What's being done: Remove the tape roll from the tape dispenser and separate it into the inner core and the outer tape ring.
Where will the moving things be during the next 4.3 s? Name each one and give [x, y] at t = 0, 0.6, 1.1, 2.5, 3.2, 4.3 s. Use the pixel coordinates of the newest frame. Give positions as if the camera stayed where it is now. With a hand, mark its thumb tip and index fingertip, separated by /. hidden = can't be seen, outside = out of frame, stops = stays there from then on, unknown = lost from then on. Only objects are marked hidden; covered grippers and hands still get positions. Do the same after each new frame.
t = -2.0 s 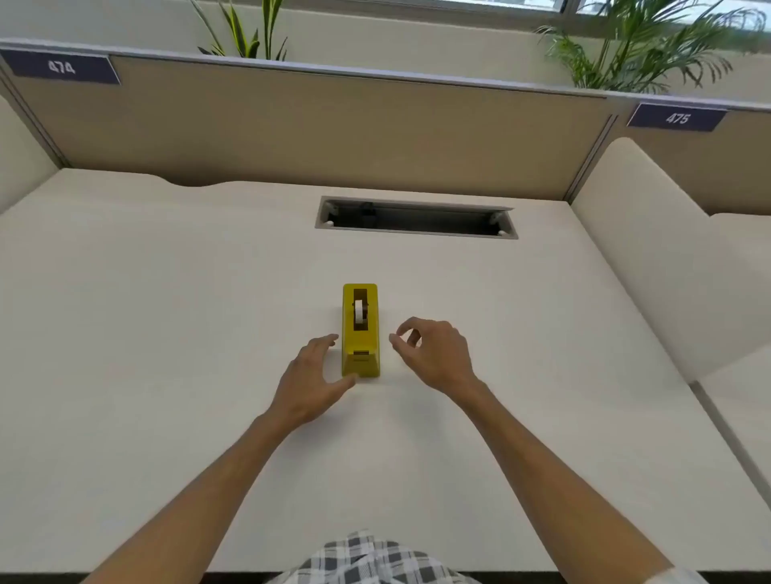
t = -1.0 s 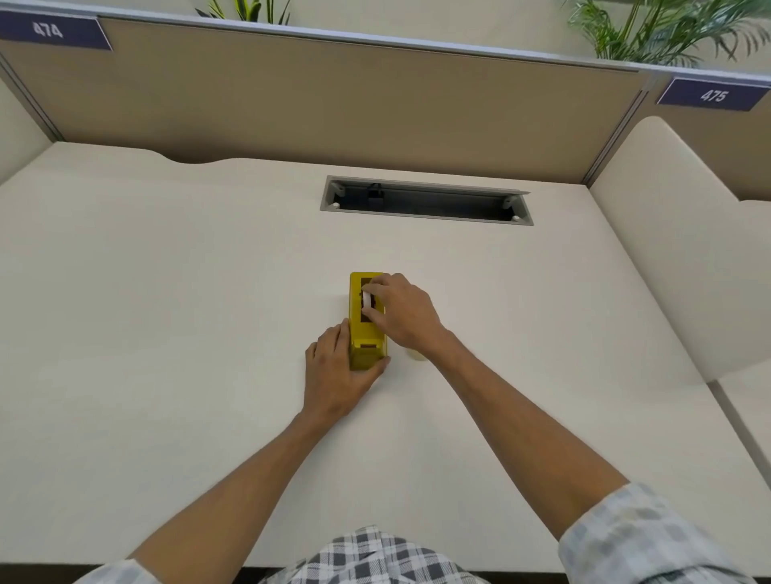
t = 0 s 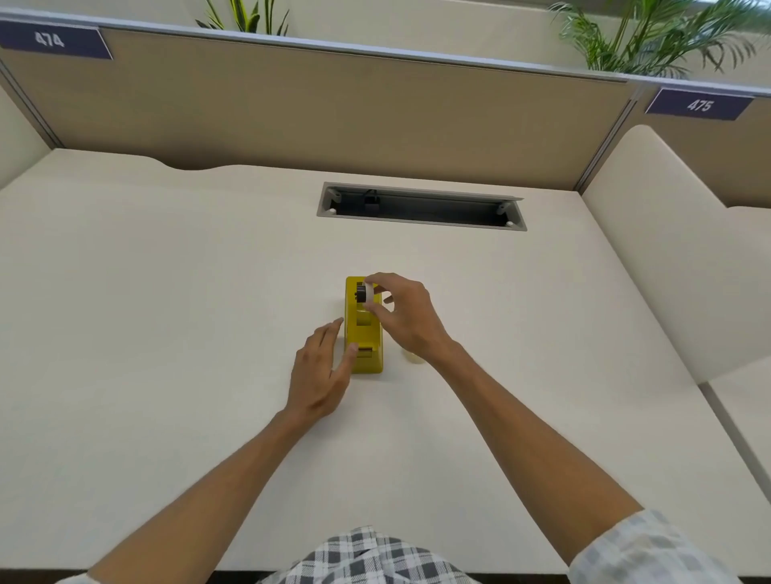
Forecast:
black plastic core: [360, 293] [366, 316] [363, 318] [387, 329] [367, 332] [381, 341]
white tape ring: [369, 293] [376, 316] [447, 331] [470, 345] stops
beige tape roll: [412, 358] [412, 358] [412, 358] hidden [417, 347] [392, 340]
left hand: [353, 342]/[340, 316] [358, 324]/[364, 302] [357, 325]/[361, 304] [375, 331]/[383, 313] [359, 334]/[366, 320] [380, 353]/[379, 326]
right hand: [369, 301]/[367, 280] [373, 329]/[374, 303] [437, 339]/[445, 313] [389, 334]/[385, 323] [410, 356]/[422, 325] [396, 342]/[395, 327]

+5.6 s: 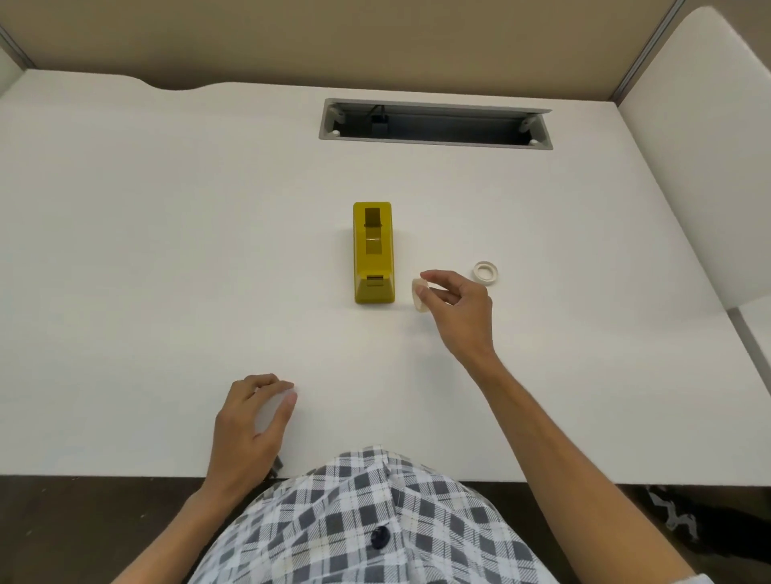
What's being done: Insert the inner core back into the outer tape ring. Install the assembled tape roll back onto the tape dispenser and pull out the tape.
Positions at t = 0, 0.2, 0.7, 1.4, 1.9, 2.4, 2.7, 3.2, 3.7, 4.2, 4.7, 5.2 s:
black plastic core: [277, 465] [298, 454] [323, 406] [356, 344] [392, 275] [398, 270] [398, 268] [401, 251] [384, 234] [371, 220] stops
beige tape roll: [419, 294] [409, 298] [413, 291] [421, 280] [408, 277] [406, 270] [404, 266] [411, 251] [393, 234] [378, 220] stops
left hand: [291, 395]/[293, 391] [302, 401]/[304, 405] [341, 434]/[328, 431] [356, 349]/[358, 332] [381, 275]/[389, 265] [396, 281]/[397, 262] [403, 277]/[399, 256] [398, 264]/[399, 238] [390, 252]/[392, 219] [371, 236]/[378, 207] [371, 238]/[378, 213] [372, 238]/[376, 215]
right hand: [419, 281]/[422, 274] [409, 286]/[412, 279] [413, 294]/[415, 276] [420, 283]/[425, 261] [403, 290]/[415, 252] [400, 286]/[419, 246] [401, 276]/[407, 257] [398, 254]/[400, 251] [387, 234]/[388, 238] [371, 226]/[378, 234] [374, 228]/[380, 236] [375, 221]/[384, 228]

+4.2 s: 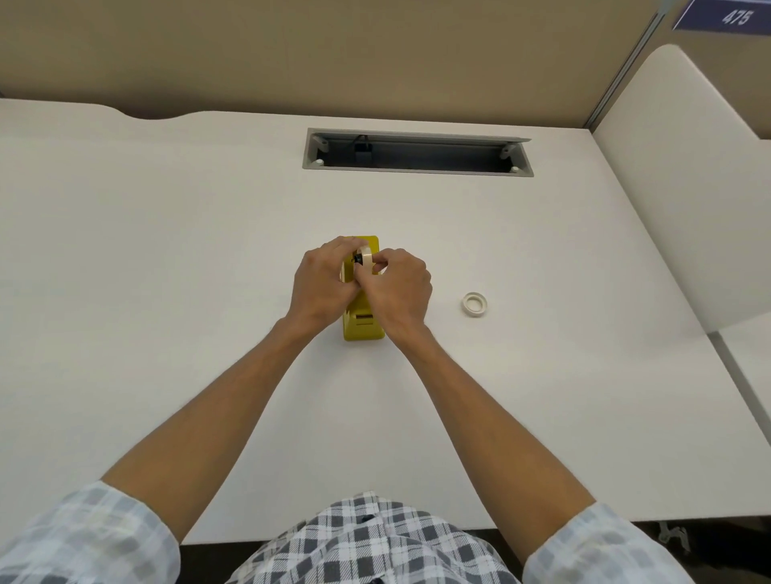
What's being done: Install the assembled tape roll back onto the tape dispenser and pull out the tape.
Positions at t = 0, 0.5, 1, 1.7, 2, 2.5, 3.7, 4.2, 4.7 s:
right hand: [359, 264]/[366, 271] [362, 265]/[368, 272] [363, 257]/[372, 264] [371, 287]/[366, 268] stops

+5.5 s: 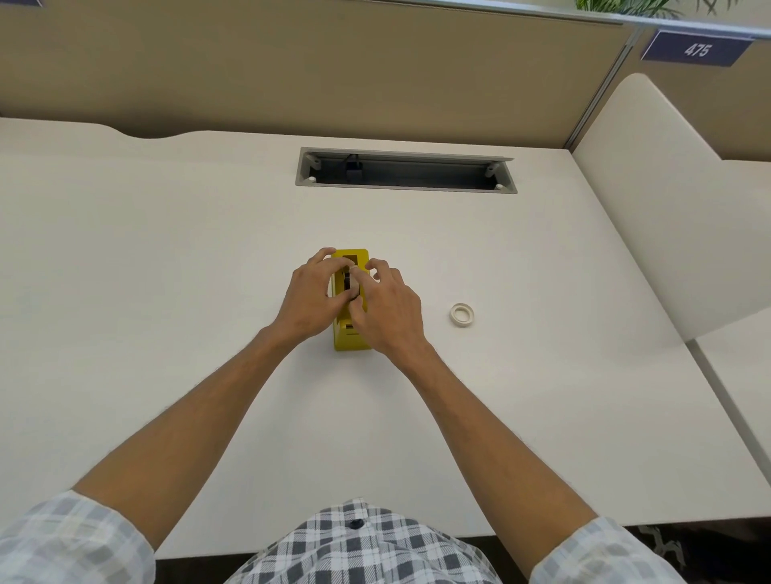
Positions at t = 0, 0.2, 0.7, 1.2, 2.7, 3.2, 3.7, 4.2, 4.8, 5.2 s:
left hand: [354, 289]/[354, 266] [352, 289]/[356, 266] [352, 287]/[353, 255] [351, 289]/[360, 265] [350, 288]/[352, 264] [352, 288]/[353, 262] [352, 288]/[353, 263] [352, 287]/[352, 262] [333, 292]/[349, 252] [337, 291]/[345, 257]
right hand: [362, 293]/[356, 269] [362, 282]/[358, 270] [358, 273]/[350, 265] [358, 273]/[353, 269] [361, 286]/[362, 294] [365, 279]/[362, 284] [362, 280]/[362, 285] [359, 282]/[359, 278] [360, 286]/[360, 289] [359, 293]/[362, 295]

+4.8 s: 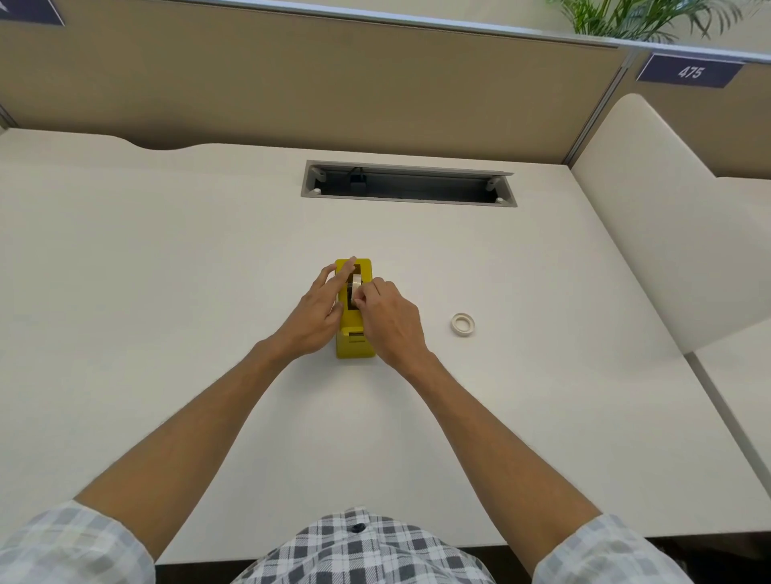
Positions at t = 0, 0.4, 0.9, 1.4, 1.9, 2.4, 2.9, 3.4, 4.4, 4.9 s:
left hand: [336, 300]/[353, 261] [340, 300]/[349, 266] [340, 303]/[342, 266] [340, 301]/[344, 269] [343, 300]/[344, 290] [353, 307]/[335, 281] [357, 298]/[338, 283] [356, 297]/[350, 298] [346, 337]/[350, 325] [359, 317]/[355, 320]
right hand: [363, 295]/[363, 297] [362, 301]/[365, 303] [365, 315]/[365, 318] [366, 328]/[364, 332] [366, 329]/[365, 333] [364, 328]/[363, 324] [365, 328]/[364, 328] [364, 331]/[363, 330] [359, 343]/[361, 343] [362, 340]/[360, 337]

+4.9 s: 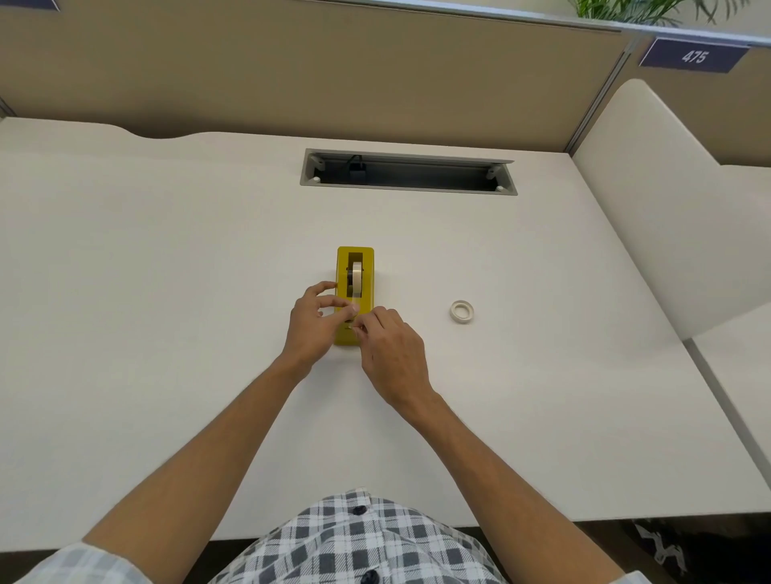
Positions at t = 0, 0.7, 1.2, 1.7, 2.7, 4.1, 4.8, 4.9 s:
left hand: [359, 303]/[355, 306] [341, 297]/[341, 271] [356, 284]/[352, 250] [359, 284]/[358, 257] [360, 290]/[360, 255] [363, 282]/[350, 244] [359, 290]/[350, 245] [359, 289]/[351, 246]
right hand: [362, 326]/[360, 323] [363, 314]/[362, 316] [368, 290]/[366, 293] [374, 246]/[372, 245] [368, 240]/[367, 239] [362, 248]/[365, 244] [361, 254]/[365, 254] [362, 253]/[366, 256]

